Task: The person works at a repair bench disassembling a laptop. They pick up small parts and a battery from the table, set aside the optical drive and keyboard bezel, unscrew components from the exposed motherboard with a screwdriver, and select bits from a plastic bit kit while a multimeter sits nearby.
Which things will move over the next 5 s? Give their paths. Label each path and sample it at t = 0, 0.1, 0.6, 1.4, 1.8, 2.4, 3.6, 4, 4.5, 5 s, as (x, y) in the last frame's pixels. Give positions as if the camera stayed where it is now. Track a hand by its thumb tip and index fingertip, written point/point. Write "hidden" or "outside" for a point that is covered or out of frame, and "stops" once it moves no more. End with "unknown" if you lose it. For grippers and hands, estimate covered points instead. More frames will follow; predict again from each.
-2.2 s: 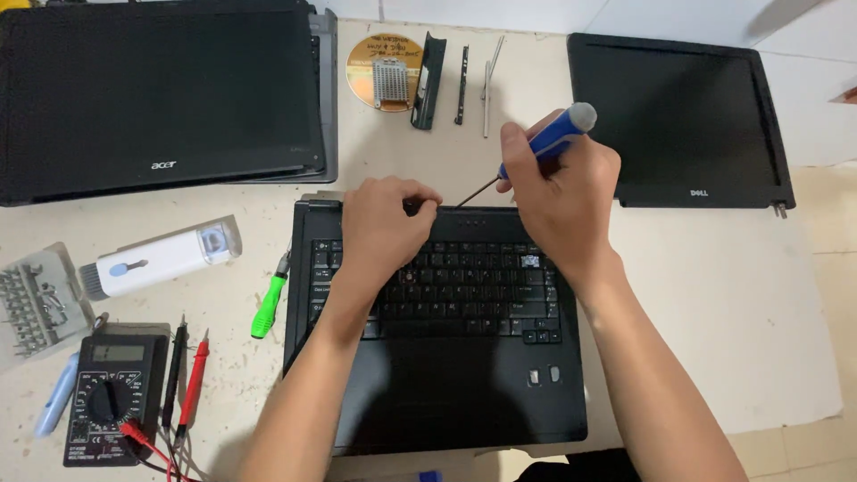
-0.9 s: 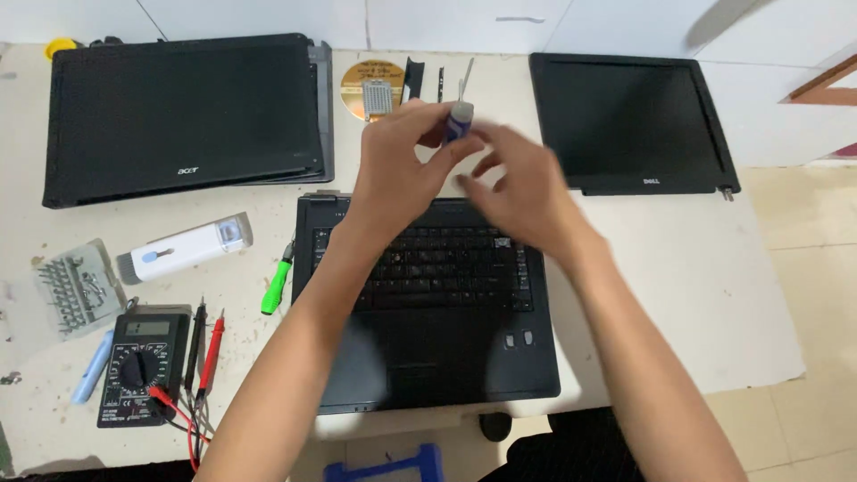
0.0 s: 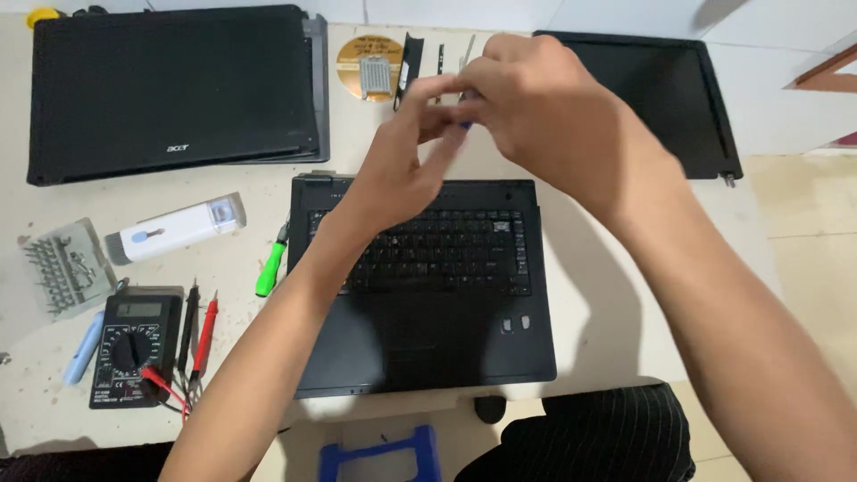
blue and gray screwdriver: (465, 118) (457, 129) (466, 138) (522, 136) (532, 153) (496, 256) (496, 265) (486, 269) (483, 269) (477, 276)
clear plastic bit case: (47, 277) (47, 277) (47, 277) (47, 277) (47, 277) (47, 277) (47, 277) (49, 275) (33, 278) (156, 336)
left hand: (464, 129)/(465, 82) (478, 137)/(466, 94) (453, 130)/(459, 96) (409, 178)/(416, 170) (424, 196)/(427, 184) (73, 272)/(81, 256) outside outside outside (83, 333)/(81, 321)
right hand: (472, 91)/(487, 105) (461, 90)/(482, 105) (461, 111)/(502, 113) (520, 111)/(530, 125) (555, 116)/(554, 141) (522, 223)/(528, 258) (519, 242)/(514, 254) (509, 244)/(506, 255) (508, 245)/(505, 256) (505, 252)/(505, 262)

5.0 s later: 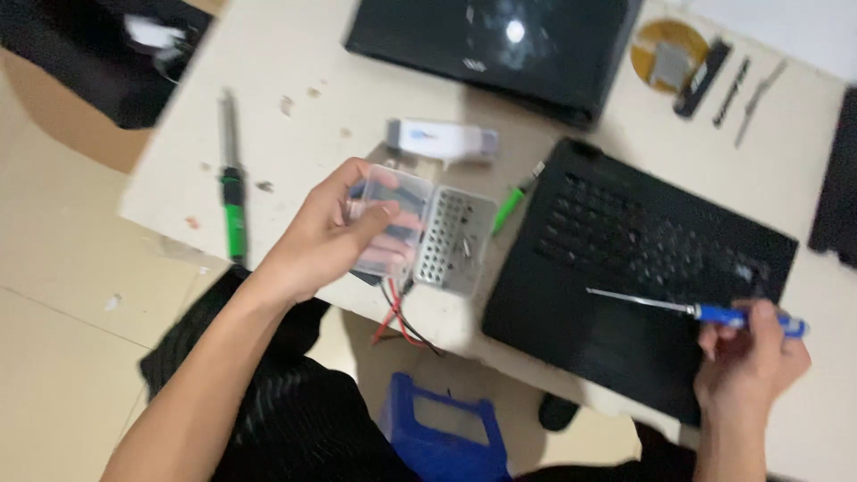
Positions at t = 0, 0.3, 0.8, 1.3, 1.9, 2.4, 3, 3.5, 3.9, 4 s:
blue and gray screwdriver: (700, 312) (717, 334) (711, 375) (680, 400) (651, 396) (654, 395) (685, 422) (657, 450) (603, 475) (616, 460)
clear plastic bit case: (424, 232) (496, 290) (517, 305) (523, 307) stops
left hand: (396, 205)/(393, 193) (485, 260)/(484, 249) (518, 273)/(518, 263) (528, 278)/(529, 267) (524, 279)/(526, 268) stops
right hand: (762, 306)/(742, 313) (798, 335)/(765, 335) (788, 369)/(756, 368) (706, 415)/(744, 402) (669, 403)/(662, 389) (668, 399)/(666, 386) (739, 462)/(714, 412) outside/(681, 462) outside outside/(644, 474)

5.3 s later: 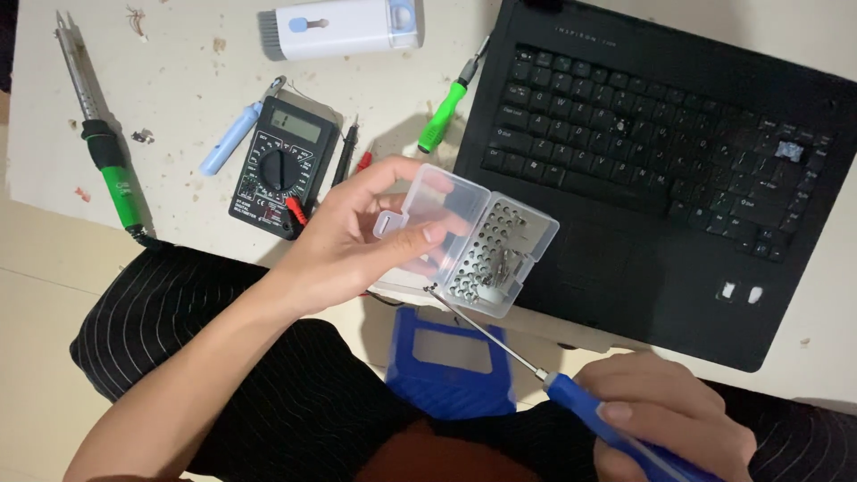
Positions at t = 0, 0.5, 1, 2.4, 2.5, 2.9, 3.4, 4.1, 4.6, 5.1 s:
blue and gray screwdriver: (569, 395) (626, 352) (656, 374) (610, 355) (630, 350) (675, 269) (679, 284) (622, 316) (636, 326) (648, 292)
clear plastic bit case: (466, 244) (459, 238) (452, 221) (445, 192) (447, 190) (441, 185) (451, 198) (464, 212) (455, 203) (436, 186)
left hand: (446, 231)/(455, 196) (426, 210)/(444, 186) (409, 202)/(422, 171) (398, 210)/(384, 165) (397, 209)/(384, 165) (392, 203)/(383, 161) (398, 213)/(391, 173) (415, 229)/(406, 177) (406, 215)/(400, 170) (388, 200)/(379, 161)
right hand: (593, 441)/(604, 404) (704, 373)/(682, 350) (705, 420)/(704, 400) (607, 417)/(641, 390) (649, 414)/(671, 377) (770, 290)/(732, 284) (763, 308)/(730, 303) (635, 384)/(672, 352) (671, 393)/(692, 355) (725, 317)/(695, 306)

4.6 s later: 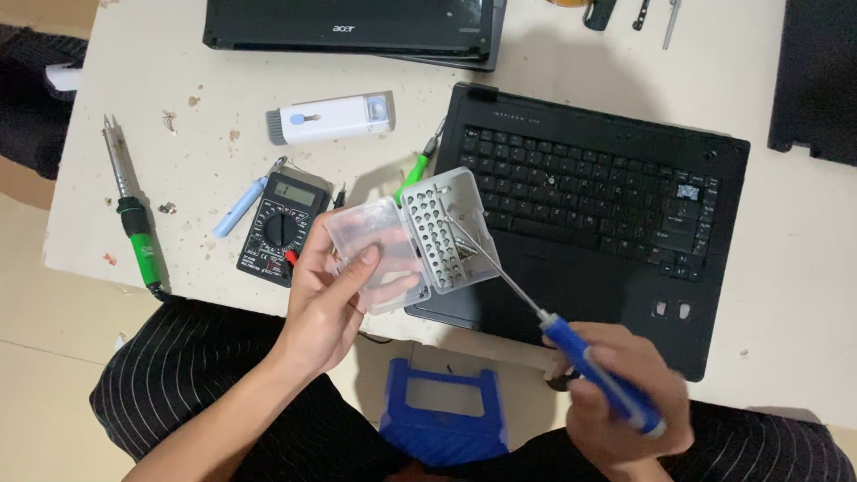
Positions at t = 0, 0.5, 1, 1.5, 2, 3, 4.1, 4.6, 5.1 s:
blue and gray screwdriver: (556, 328) (575, 306) (476, 222) (302, 128) (294, 128) (191, 121) (136, 126) (148, 118) (268, 164)
clear plastic bit case: (415, 244) (402, 231) (304, 162) (228, 133) (207, 145) stops
left hand: (376, 255)/(371, 220) (362, 245)/(355, 215) (257, 171)/(247, 147) (187, 144)/(178, 129) (176, 163)/(145, 143) (168, 170)/(184, 165) (167, 165)/(179, 153) (156, 151)/(163, 141) (166, 196)/(145, 178)
right hand: (584, 377)/(599, 347) (629, 319)/(613, 314) (521, 211)/(513, 229) (331, 105)/(328, 122) (317, 105)/(319, 121) (187, 98)/(206, 102) (121, 106)/(142, 114) (138, 89)/(162, 101) (289, 123)/(306, 157)

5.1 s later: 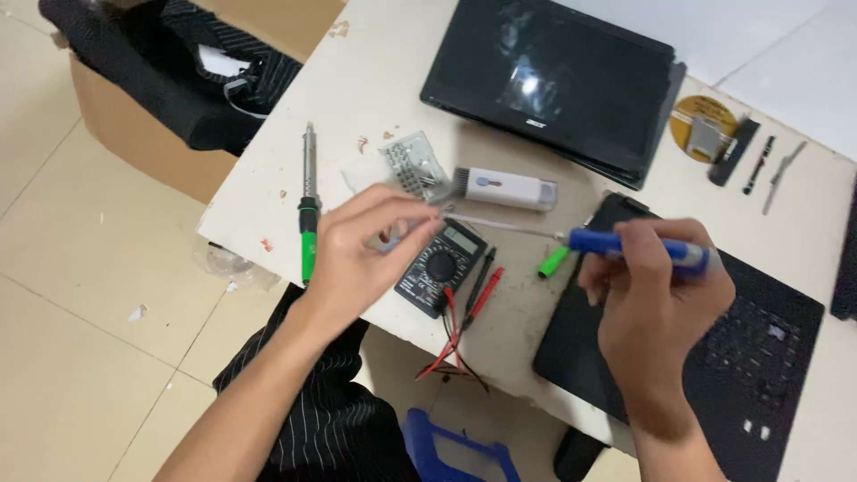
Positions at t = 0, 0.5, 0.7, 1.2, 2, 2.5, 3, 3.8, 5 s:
blue and gray screwdriver: (578, 240) (684, 324) (691, 333) (686, 376) (693, 395) (692, 393) (683, 392) stops
left hand: (440, 229)/(439, 212) (527, 259)/(534, 252) (454, 208)/(461, 205) (374, 208)/(386, 199) (386, 221)/(404, 215) (379, 218)/(405, 216) (374, 216)/(399, 215) (368, 208)/(389, 211) (330, 191)/(349, 180)
right hand: (630, 222)/(622, 246) (743, 317)/(728, 335) (736, 321)/(725, 339) (726, 378)/(717, 392) (740, 407)/(726, 412) (742, 405)/(732, 411) (729, 405)/(728, 412) (726, 393)/(722, 397) (729, 399)/(740, 398)

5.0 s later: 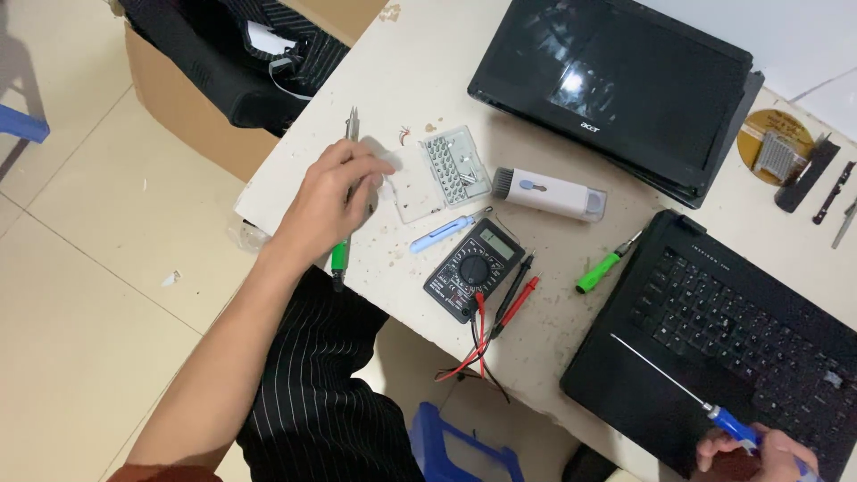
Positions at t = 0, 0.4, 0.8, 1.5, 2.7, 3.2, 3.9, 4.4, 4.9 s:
blue and gray screwdriver: (719, 416) (722, 421) (714, 422) (721, 427) (721, 434) (732, 444) (731, 448) outside outside
left hand: (372, 178)/(392, 168) (385, 190)/(401, 186) (431, 214)/(443, 207) (427, 204)/(429, 201) (409, 196)/(423, 190) (393, 189)/(417, 183) (415, 194)/(426, 189) (401, 184)/(421, 182) (408, 187)/(421, 193)
right hand: (771, 438)/(784, 439) (772, 445)/(774, 440) (767, 445)/(749, 453) (776, 452)/(755, 455) (763, 449)/(753, 463) (787, 471)/(787, 470) (785, 473)/(784, 471) outside outside

